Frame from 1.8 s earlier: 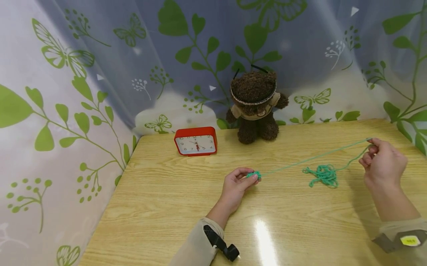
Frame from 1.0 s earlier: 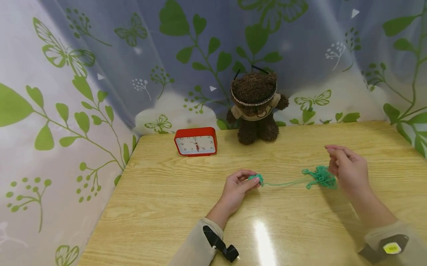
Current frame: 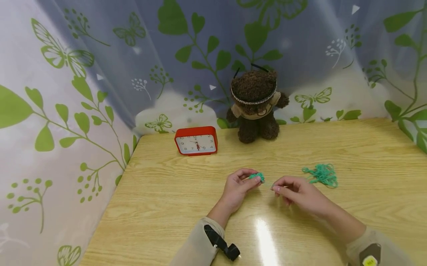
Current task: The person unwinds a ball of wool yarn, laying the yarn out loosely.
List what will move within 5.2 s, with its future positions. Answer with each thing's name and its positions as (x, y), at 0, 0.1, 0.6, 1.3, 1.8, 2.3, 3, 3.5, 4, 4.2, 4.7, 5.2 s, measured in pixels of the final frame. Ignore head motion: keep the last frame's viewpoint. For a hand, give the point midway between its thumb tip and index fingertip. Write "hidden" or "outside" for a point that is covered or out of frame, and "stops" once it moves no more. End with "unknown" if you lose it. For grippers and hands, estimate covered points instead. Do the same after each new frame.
right hand: (271, 186) (275, 181) (295, 163) (317, 149) (326, 145) (337, 142) (362, 137) (383, 137) (394, 137) (389, 139) (364, 135) (286, 161)

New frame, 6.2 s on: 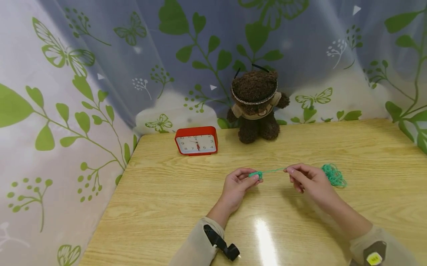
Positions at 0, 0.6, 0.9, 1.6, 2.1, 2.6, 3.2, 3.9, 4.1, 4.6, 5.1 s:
right hand: (283, 169) (303, 156) (311, 152) (328, 145) (337, 141) (348, 140) (356, 139) (301, 158) (281, 168) (267, 182) (276, 179)

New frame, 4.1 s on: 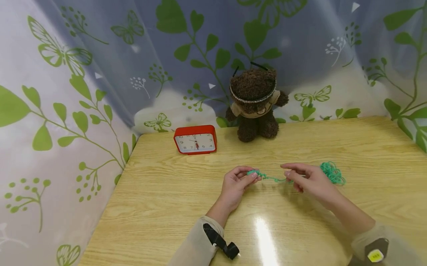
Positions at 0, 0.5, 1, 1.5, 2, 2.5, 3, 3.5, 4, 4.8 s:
right hand: (280, 166) (266, 180) (276, 177) (298, 164) (309, 160) (318, 154) (319, 156) (317, 161) (312, 160) (275, 178)

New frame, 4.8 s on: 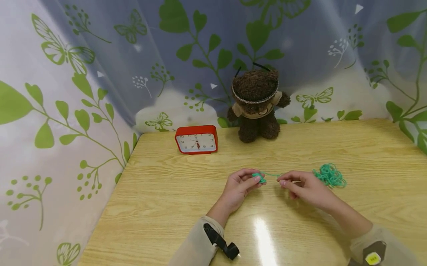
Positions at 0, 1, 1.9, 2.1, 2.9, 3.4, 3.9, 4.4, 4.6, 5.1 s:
green wool yarn ball: (259, 177) (257, 176) (252, 171) (251, 169) (253, 171) (253, 171) (256, 172) (260, 176) (259, 175) (255, 171)
left hand: (259, 172) (256, 171) (250, 166) (251, 166) (254, 168) (253, 167) (255, 169) (258, 172) (256, 170) (252, 167)
right hand: (276, 179) (277, 180) (283, 178) (285, 176) (302, 163) (309, 156) (318, 150) (326, 146) (331, 144) (346, 139)

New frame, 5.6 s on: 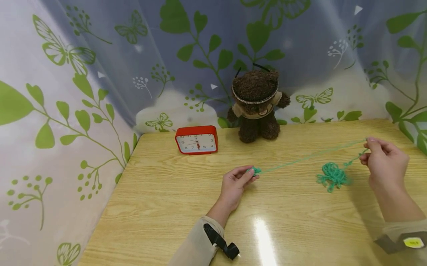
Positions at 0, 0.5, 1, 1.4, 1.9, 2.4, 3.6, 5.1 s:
right hand: (359, 138) (339, 151) (320, 149) (281, 167) (273, 181) (285, 169) (321, 147) (360, 140)

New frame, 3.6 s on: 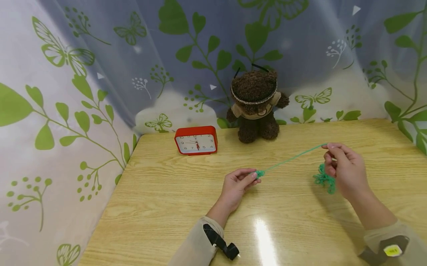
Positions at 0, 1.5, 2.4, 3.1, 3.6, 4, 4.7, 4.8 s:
right hand: (320, 147) (359, 139) (334, 147) (282, 165) (269, 182) (277, 180) (289, 166) (291, 165)

